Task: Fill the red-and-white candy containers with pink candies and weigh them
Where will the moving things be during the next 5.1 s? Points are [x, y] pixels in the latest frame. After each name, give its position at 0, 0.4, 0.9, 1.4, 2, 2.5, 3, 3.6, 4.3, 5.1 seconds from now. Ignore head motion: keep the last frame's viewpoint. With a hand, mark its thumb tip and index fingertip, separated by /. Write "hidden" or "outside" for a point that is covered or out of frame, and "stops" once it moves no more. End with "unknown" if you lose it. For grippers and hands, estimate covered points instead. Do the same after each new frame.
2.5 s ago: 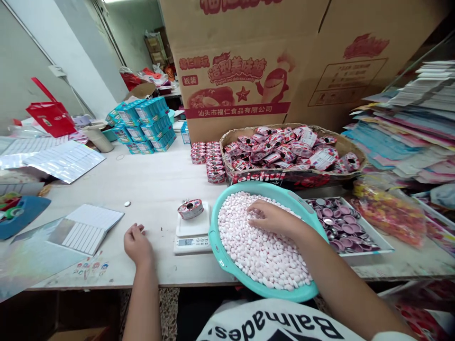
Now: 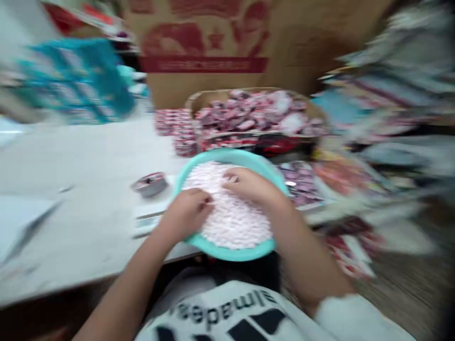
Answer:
left hand: [216, 202]/[218, 202] [219, 199]/[223, 196] [217, 194]/[221, 186] [198, 189]/[203, 185] [152, 172]/[153, 170] [157, 176]/[160, 173] [197, 194]/[197, 190] [227, 222]/[226, 229] [154, 169]/[156, 167] [233, 223]/[223, 229]
right hand: [211, 198]/[210, 188] [230, 178]/[230, 173] [225, 173]/[226, 165] [229, 181]/[230, 177] [230, 177]/[230, 177] [230, 176]/[230, 177] [230, 182]/[230, 179] [230, 184]/[231, 180] [232, 186]/[230, 184] [231, 185]/[231, 180]

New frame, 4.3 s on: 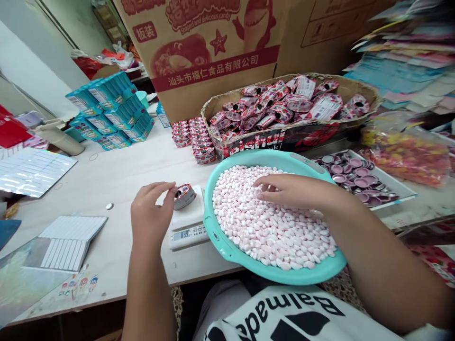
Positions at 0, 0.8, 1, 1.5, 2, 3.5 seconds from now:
left hand: [173, 189]/[176, 186] [269, 241]/[258, 248] [264, 241]/[258, 249] [256, 240]/[263, 239] [169, 195]/[175, 191] [252, 240]/[255, 242]
right hand: [258, 195]/[255, 192] [257, 195]/[254, 188] [258, 194]/[254, 188] [258, 195]/[254, 186] [260, 193]/[255, 188] [264, 204]/[254, 186]

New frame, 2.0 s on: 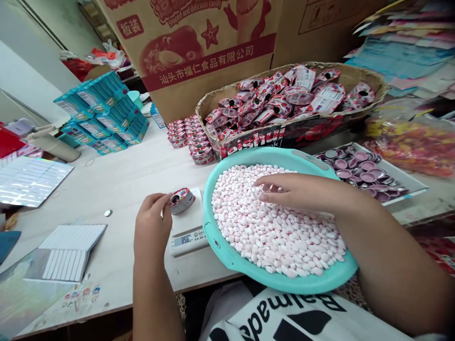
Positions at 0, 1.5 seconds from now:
left hand: [165, 202]/[172, 196] [254, 247]/[258, 248]
right hand: [260, 195]/[255, 189] [266, 205]/[254, 186]

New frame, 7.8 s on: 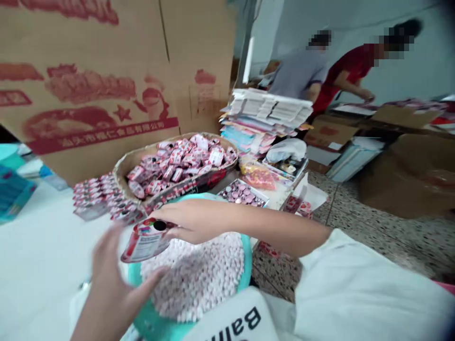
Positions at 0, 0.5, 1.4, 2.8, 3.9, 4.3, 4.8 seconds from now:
red-and-white candy container: [147, 241] [159, 241] [163, 245] [163, 244] [165, 245] [166, 245] [172, 247]
handful of pink candies: hidden hidden hidden hidden [191, 221] [179, 224] [174, 221]
right hand: [161, 232]/[149, 222] [200, 282]/[179, 240] [210, 269]/[185, 240] [208, 270]/[179, 232] [185, 235]/[184, 227] [167, 214]/[178, 206] [166, 205]/[177, 202]

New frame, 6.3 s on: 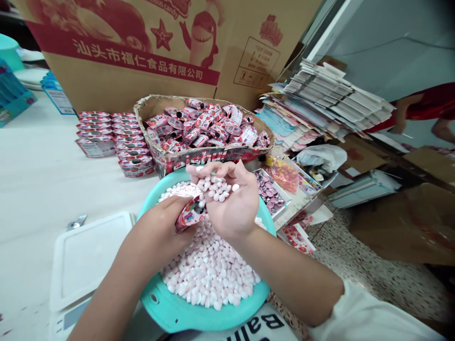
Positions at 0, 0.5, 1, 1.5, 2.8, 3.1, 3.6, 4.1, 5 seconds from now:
red-and-white candy container: [191, 214] [191, 214] [180, 205] [184, 207] [180, 200] [101, 219] [88, 254] stops
red-and-white candy container: hidden hidden hidden hidden hidden hidden [191, 130] [186, 180] [179, 212]
left hand: [190, 222]/[196, 207] [190, 221]/[195, 206] [185, 212]/[191, 195] [185, 213]/[192, 200] [189, 208]/[187, 196] [124, 228]/[106, 208] unknown
right hand: [238, 160]/[222, 180] [228, 165]/[209, 166] [195, 193]/[192, 190] [196, 193]/[193, 194] [207, 176]/[198, 173] [202, 187]/[193, 182] [188, 141]/[188, 122] [195, 192]/[179, 159] [217, 267]/[191, 217]

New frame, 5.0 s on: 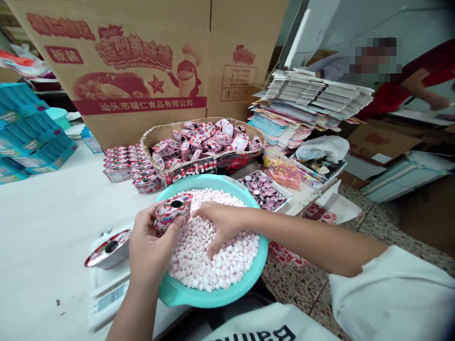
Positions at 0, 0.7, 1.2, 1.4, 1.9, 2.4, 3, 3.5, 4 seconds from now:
red-and-white candy container: [173, 212] [179, 218] [185, 222] [186, 221] [186, 223] [186, 221] [184, 220] [183, 219] [179, 218]
handful of pink candies: hidden [212, 194] [193, 188] [193, 191] [190, 197] [188, 196] [183, 201] hidden hidden
left hand: [180, 215]/[163, 202] [184, 223]/[182, 205] [190, 228]/[193, 210] [190, 228]/[192, 209] [190, 227]/[192, 208] [189, 227]/[192, 208] [191, 223]/[187, 203] [190, 224]/[185, 204] [186, 221]/[173, 196]
right hand: [212, 258]/[189, 219] [198, 206]/[201, 198] [178, 182]/[194, 180] [181, 181]/[197, 179] [184, 183]/[198, 180] [185, 181]/[194, 181] [187, 180]/[185, 190] [185, 181]/[183, 191] [175, 208]/[173, 200]

